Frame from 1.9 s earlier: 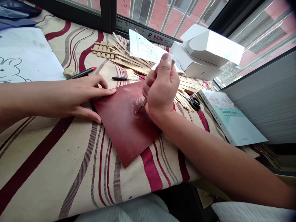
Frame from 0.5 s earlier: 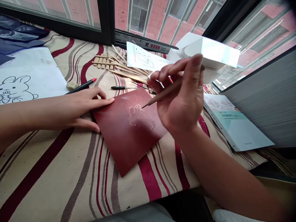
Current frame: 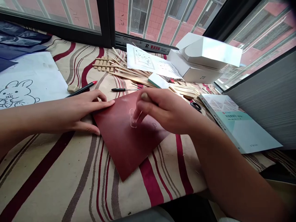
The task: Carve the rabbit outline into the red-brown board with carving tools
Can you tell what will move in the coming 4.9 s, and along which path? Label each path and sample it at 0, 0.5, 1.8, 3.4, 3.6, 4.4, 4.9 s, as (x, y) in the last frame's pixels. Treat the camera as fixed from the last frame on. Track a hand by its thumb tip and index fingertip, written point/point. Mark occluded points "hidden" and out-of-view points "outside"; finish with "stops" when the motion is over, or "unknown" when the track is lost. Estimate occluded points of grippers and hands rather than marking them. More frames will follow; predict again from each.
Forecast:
wooden-handled carving tool: (142, 104) (176, 89) (145, 85) (137, 97) (142, 96) (152, 90) (159, 92)
right hand: (133, 104)/(138, 114) (196, 28)/(173, 83) (137, 70)/(143, 82) (126, 58)/(137, 85) (131, 60)/(142, 86) (141, 48)/(149, 77) (167, 68)/(170, 86)

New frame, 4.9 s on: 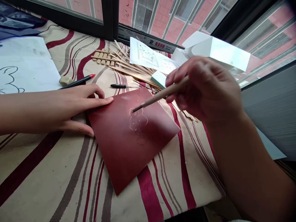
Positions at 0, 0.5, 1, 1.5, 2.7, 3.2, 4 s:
wooden-handled carving tool: (169, 91) (166, 105) (180, 89) (155, 87) (159, 93) stops
red-brown carving board: (129, 134) (129, 134) (135, 133) (145, 126) (149, 125) stops
left hand: (96, 128)/(115, 102) (96, 127)/(115, 102) (98, 129)/(113, 104) (122, 140)/(118, 108) (125, 136)/(125, 116) stops
right hand: (183, 60)/(182, 84) (164, 109)/(163, 106) (185, 72)/(185, 81) (154, 57)/(153, 72) (149, 64)/(154, 75) (153, 64)/(156, 75) (147, 60)/(156, 77)

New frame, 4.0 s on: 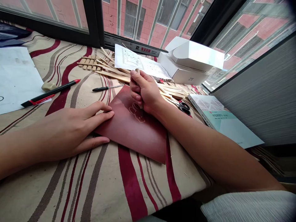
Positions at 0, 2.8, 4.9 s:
wooden-handled carving tool: (140, 93) (151, 93) hidden
right hand: (125, 63)/(137, 78) (147, 66)/(148, 81) unknown

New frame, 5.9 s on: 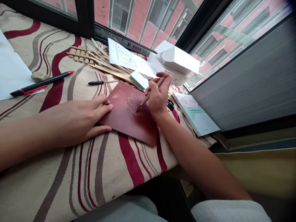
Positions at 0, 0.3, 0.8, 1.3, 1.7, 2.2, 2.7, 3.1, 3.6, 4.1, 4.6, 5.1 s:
wooden-handled carving tool: (149, 94) (149, 93) (156, 89) (154, 96) (153, 95) (154, 95) (145, 89) (144, 92) (140, 91) (141, 88) (138, 87) (138, 88)
left hand: (111, 128)/(111, 108) (109, 128)/(111, 109) (102, 127)/(114, 106) (104, 126)/(119, 101) (105, 127)/(118, 103) (105, 127)/(116, 105) (104, 127)/(116, 105) (108, 128)/(113, 107) (106, 129)/(118, 103) (107, 128)/(115, 106) (107, 127)/(114, 107) (107, 128)/(114, 108)
right hand: (150, 79)/(154, 75) (147, 84)/(157, 78) (162, 80)/(163, 74) (155, 89)/(157, 82) (157, 89)/(158, 81) (157, 91)/(158, 85) (147, 80)/(148, 74) (144, 76)/(144, 74) (138, 74)/(139, 73) (139, 75)/(142, 72) (131, 79)/(133, 70) (134, 76)/(132, 70)

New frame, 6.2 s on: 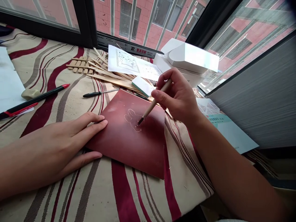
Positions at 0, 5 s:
wooden-handled carving tool: (154, 102) (140, 122)
right hand: (147, 93)/(160, 88) (156, 118)/(157, 125)

